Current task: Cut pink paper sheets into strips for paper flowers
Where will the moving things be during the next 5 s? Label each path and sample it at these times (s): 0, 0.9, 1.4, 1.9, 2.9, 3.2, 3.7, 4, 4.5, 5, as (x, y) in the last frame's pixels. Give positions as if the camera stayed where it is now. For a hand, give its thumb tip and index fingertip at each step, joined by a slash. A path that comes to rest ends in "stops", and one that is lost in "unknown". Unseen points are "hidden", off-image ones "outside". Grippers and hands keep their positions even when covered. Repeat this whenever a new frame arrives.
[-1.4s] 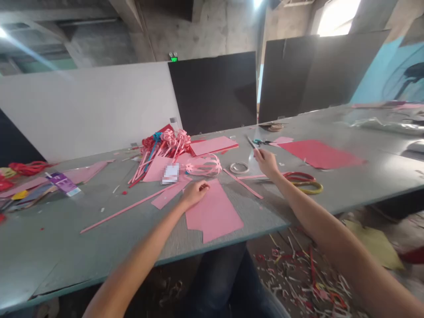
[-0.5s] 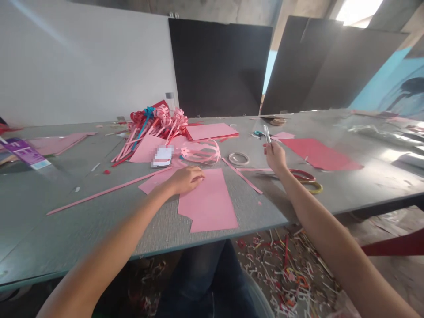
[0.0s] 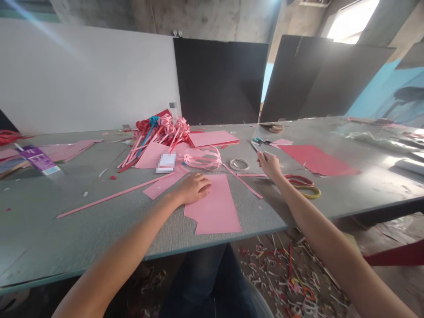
notched pink paper sheet: (215, 205) (211, 207) (205, 200) (199, 194) (200, 186) (199, 185) (202, 184) (201, 190) (217, 212) (228, 200)
silver craft knife: (256, 149) (257, 165) (255, 170) stops
right hand: (259, 152)/(259, 163) (256, 168)/(255, 165) (231, 189)/(227, 182) (234, 206)/(225, 191) (229, 191)/(227, 190) (228, 188)/(227, 190) (233, 180)/(232, 183) (233, 169)/(235, 170) (212, 178)/(213, 181) (215, 176)/(214, 176)

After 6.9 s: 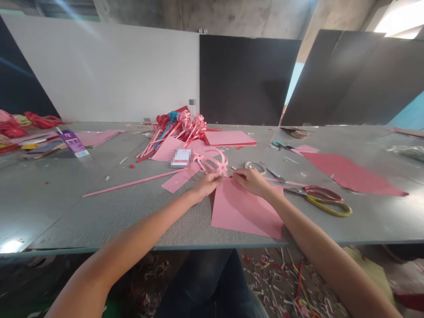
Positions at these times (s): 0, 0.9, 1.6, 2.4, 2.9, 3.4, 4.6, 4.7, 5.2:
notched pink paper sheet: (246, 209) (245, 221) (244, 223) (247, 228) (244, 232) (247, 233) (249, 246) stops
right hand: (235, 175)/(238, 184) (234, 186)/(233, 188) (232, 192)/(234, 190) (236, 193)/(236, 194) (236, 194)/(238, 198) (233, 199)/(238, 201) (234, 208)/(232, 211) stops

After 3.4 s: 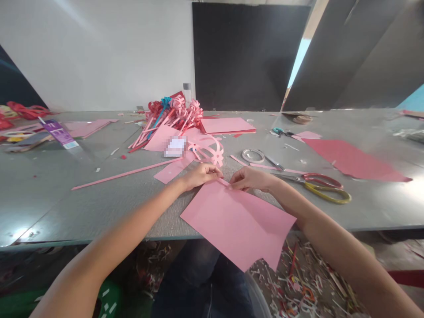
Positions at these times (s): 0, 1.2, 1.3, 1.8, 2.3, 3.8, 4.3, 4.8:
notched pink paper sheet: (240, 223) (241, 236) (242, 235) (245, 236) (245, 222) (243, 227) (241, 227) (242, 224)
left hand: (224, 176)/(221, 180) (223, 197)/(222, 198) (222, 195)/(222, 198) (223, 192)/(218, 200) (221, 185)/(217, 187) (223, 187)/(211, 195) (221, 188)/(218, 194) (219, 179)/(206, 190)
right hand: (227, 189)/(232, 191) (227, 198)/(226, 201) (227, 197)/(225, 201) (230, 199)/(227, 202) (231, 188)/(231, 191) (231, 192)/(228, 194) stops

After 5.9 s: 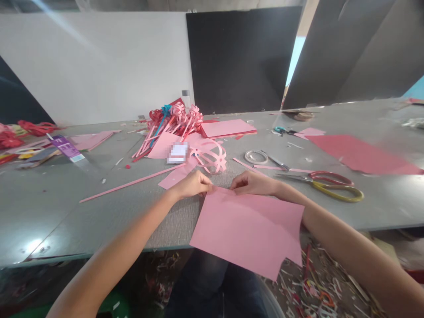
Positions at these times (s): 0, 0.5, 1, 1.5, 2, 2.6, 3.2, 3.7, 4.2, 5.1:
notched pink paper sheet: (246, 230) (237, 235) (238, 250) (236, 245) (233, 246) (235, 247) (235, 256) (234, 248) (232, 252) (228, 251)
left hand: (218, 189)/(207, 197) (208, 194)/(201, 200) (226, 212)/(222, 221) (227, 208)/(220, 215) (224, 207)/(217, 214) (224, 210)/(219, 215) (222, 214)/(216, 219) (230, 211)/(224, 216) (225, 210)/(220, 215) (232, 211)/(225, 214)
right hand: (234, 196)/(233, 198) (235, 198)/(237, 200) (233, 213)/(230, 213) (229, 206)/(238, 212) (232, 207)/(246, 209) (234, 211)/(237, 213) (231, 211)/(236, 215) (233, 209)/(233, 212) (235, 206)/(241, 212) (232, 207)/(239, 212)

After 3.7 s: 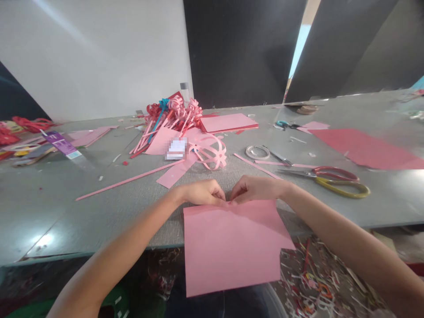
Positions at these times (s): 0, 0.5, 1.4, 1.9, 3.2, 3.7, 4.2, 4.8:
notched pink paper sheet: (234, 246) (231, 250) (228, 249) (226, 249) (222, 247) stops
right hand: (233, 206)/(233, 210) (234, 203)/(241, 209) (232, 204)/(239, 209) (233, 201)/(241, 205) (236, 200)/(242, 202) (241, 192)/(248, 197) (245, 199)/(247, 201) (247, 200)/(253, 202)

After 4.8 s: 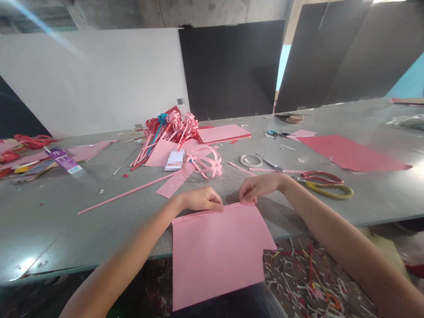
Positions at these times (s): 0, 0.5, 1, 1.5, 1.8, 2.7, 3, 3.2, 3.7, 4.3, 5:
notched pink paper sheet: (219, 253) (218, 252) (218, 251) (219, 251) (220, 253) (220, 255) (216, 252) (219, 251) (220, 250) (239, 220) (222, 190)
left hand: (224, 211)/(221, 217) (223, 211)/(220, 216) (222, 209)/(218, 215) (223, 211)/(218, 216) (221, 211)/(219, 217) (227, 208)/(215, 213) (221, 204)/(209, 206) (222, 203)/(211, 207) (230, 199)/(212, 204) (226, 194)/(212, 199) (193, 167)/(193, 171)
right hand: (243, 206)/(249, 208) (242, 205)/(247, 207) (242, 204)/(248, 206) (242, 204)/(248, 206) (234, 204)/(238, 207) (228, 203)/(229, 207) (228, 198)/(230, 203) (229, 194)/(231, 196) (226, 195)/(233, 197) (242, 171)/(247, 174) (255, 163)/(252, 167)

